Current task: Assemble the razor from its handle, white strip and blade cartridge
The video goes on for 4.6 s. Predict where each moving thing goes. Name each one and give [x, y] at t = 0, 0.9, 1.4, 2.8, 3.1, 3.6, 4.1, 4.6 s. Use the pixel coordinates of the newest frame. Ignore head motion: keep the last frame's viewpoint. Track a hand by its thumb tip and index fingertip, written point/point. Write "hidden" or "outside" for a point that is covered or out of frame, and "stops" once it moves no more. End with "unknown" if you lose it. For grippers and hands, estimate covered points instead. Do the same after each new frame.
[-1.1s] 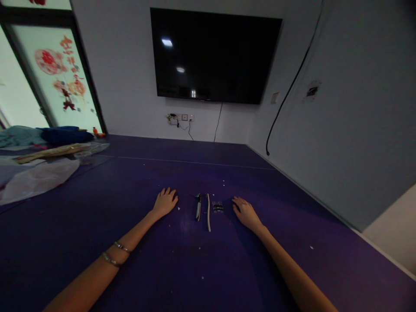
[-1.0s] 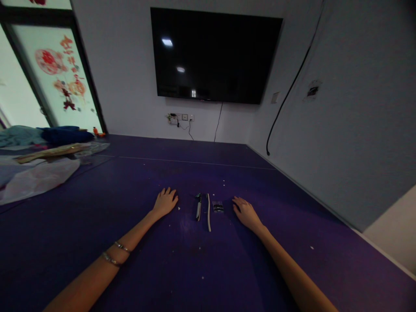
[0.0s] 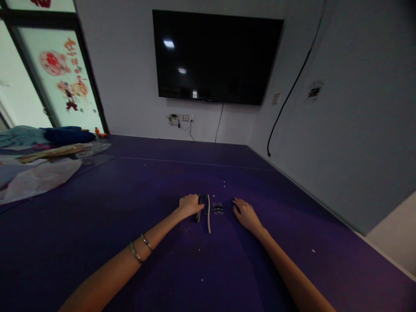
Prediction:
black and silver razor handle: [199, 210] [186, 198] [183, 199] [183, 200] [188, 192] [199, 196] [201, 193] [199, 196]
small dark blade cartridge: [200, 197] [196, 192] [191, 195] [188, 193] hidden hidden hidden hidden
left hand: [204, 205]/[198, 206] [192, 191]/[194, 196] [188, 191]/[192, 196] [187, 190]/[187, 195] [192, 183]/[196, 189] [204, 187]/[206, 189] [207, 185]/[206, 187] [206, 189]/[204, 190]
right hand: [235, 207]/[231, 201] [235, 207]/[232, 201] [234, 207]/[232, 201] [235, 207]/[232, 201] [235, 207]/[232, 201] [234, 207]/[231, 201] [219, 203]/[220, 208] [208, 213]/[211, 216]

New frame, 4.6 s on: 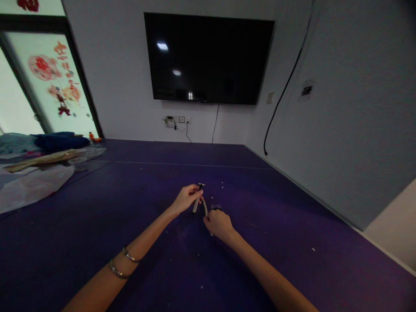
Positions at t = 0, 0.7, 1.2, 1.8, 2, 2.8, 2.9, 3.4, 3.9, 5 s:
long curved white strip: [207, 213] [219, 181] [216, 186] [214, 188] [216, 185] [218, 186] [218, 186] [217, 189] [221, 188] [222, 192]
left hand: [203, 192]/[202, 193] [204, 194]/[205, 191] [205, 195]/[204, 194] [206, 195]/[205, 193] [205, 195]/[204, 193] [207, 195]/[206, 192] [207, 195]/[207, 193] [208, 196]/[207, 193] [208, 197]/[207, 194] [210, 199]/[210, 196]
right hand: [207, 216]/[210, 219] [233, 186]/[228, 183] [229, 187]/[225, 186] [228, 189]/[224, 187] [229, 187]/[226, 185] [230, 188]/[226, 187] [230, 189]/[226, 188] [231, 191]/[226, 189] [233, 190]/[229, 188] [233, 194]/[229, 192]

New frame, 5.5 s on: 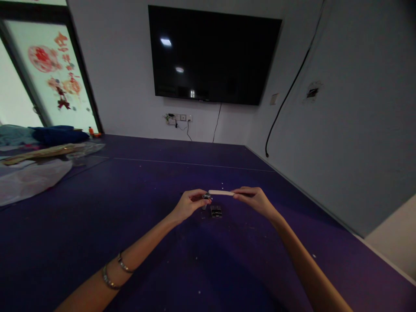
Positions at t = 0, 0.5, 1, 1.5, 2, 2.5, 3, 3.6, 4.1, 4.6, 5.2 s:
black and silver razor handle: [205, 202] [205, 203] [206, 203] [206, 204] [201, 195] [197, 192] [199, 194] [199, 195] stops
long curved white strip: [224, 193] [221, 194] [221, 192] [224, 192] [244, 161] [225, 190] [215, 203] [217, 207] [219, 204] [217, 206] [218, 209]
left hand: [210, 202]/[211, 200] [210, 202]/[211, 200] [210, 203]/[210, 201] [211, 204]/[210, 201] [207, 195]/[203, 196] [200, 188]/[204, 192] [203, 191]/[204, 196] [202, 192]/[204, 197] stops
right hand: [235, 196]/[230, 194] [233, 197]/[229, 194] [236, 194]/[231, 192] [238, 193]/[234, 192] [250, 178]/[247, 173] [227, 196]/[224, 197] [216, 213]/[212, 218] [219, 216]/[216, 221] [220, 215]/[217, 219] [219, 217]/[215, 222] [220, 220]/[216, 224]

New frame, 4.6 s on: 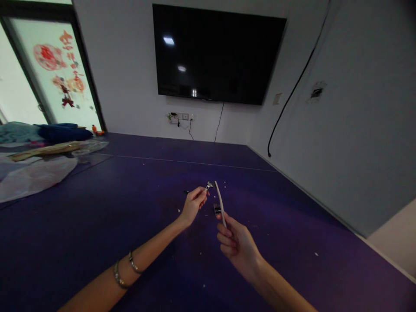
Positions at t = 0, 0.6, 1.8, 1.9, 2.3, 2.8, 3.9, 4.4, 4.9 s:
black and silver razor handle: [205, 193] [205, 194] [204, 194] [205, 194] [205, 195] [211, 200] [214, 205] [216, 211] [213, 207]
long curved white strip: [222, 204] [222, 206] [247, 172] [244, 176] [239, 188] [231, 198] [231, 199] [231, 200] [234, 192]
left hand: [207, 191]/[209, 196] [208, 191]/[209, 197] [206, 188]/[211, 193] [206, 188]/[211, 191] [211, 195]/[210, 197] [215, 197]/[220, 198] [217, 200]/[223, 204] [218, 203]/[226, 209] [216, 200]/[222, 205]
right hand: [223, 214]/[219, 218] [224, 217]/[220, 221] [243, 184]/[239, 184] [243, 184]/[239, 183] [244, 191]/[241, 196] [242, 198]/[241, 202] [239, 199]/[238, 205] [237, 200]/[237, 205] [239, 195]/[238, 200]

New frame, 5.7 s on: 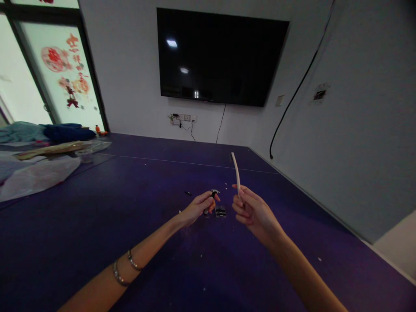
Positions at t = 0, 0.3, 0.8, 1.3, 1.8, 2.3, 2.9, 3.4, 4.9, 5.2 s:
long curved white strip: [238, 177] [231, 191] [220, 210] [218, 207] [217, 210] [215, 214] [214, 210] [215, 214] [216, 211] [212, 216]
right hand: [238, 191]/[234, 189] [231, 201]/[225, 209] [221, 219]/[216, 226] [218, 217]/[214, 224] [216, 222]/[212, 230] [216, 225]/[209, 232] [214, 223]/[208, 229] [215, 225]/[209, 232] [216, 223]/[209, 229] [213, 227]/[207, 233]

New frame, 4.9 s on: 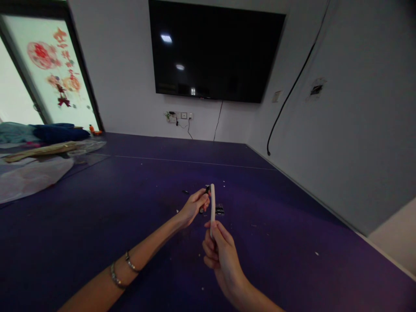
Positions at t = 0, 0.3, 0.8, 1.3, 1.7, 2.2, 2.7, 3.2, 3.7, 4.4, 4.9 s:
black and silver razor handle: [205, 198] [204, 198] [200, 201] [201, 208] stops
long curved white strip: [213, 210] [210, 215] [226, 166] [214, 189] [213, 192] [212, 193] [215, 192] [216, 193] [214, 193] [212, 194] [219, 187]
left hand: [211, 195]/[210, 199] [210, 194]/[209, 198] [204, 190]/[206, 196] [203, 200]/[206, 202] [204, 203]/[207, 205] [205, 203]/[207, 205] [204, 203]/[206, 206] [205, 203]/[207, 206] [204, 202]/[206, 205] [205, 204]/[207, 206] [207, 201]/[209, 204]
right hand: [213, 222]/[206, 228] [210, 226]/[204, 232] [229, 178]/[227, 179] [221, 191]/[220, 195] [220, 193]/[219, 196] [220, 194]/[218, 196] [222, 194]/[221, 195] [223, 196]/[221, 197] [223, 195]/[221, 197] [221, 195]/[219, 198] [225, 190]/[224, 190]

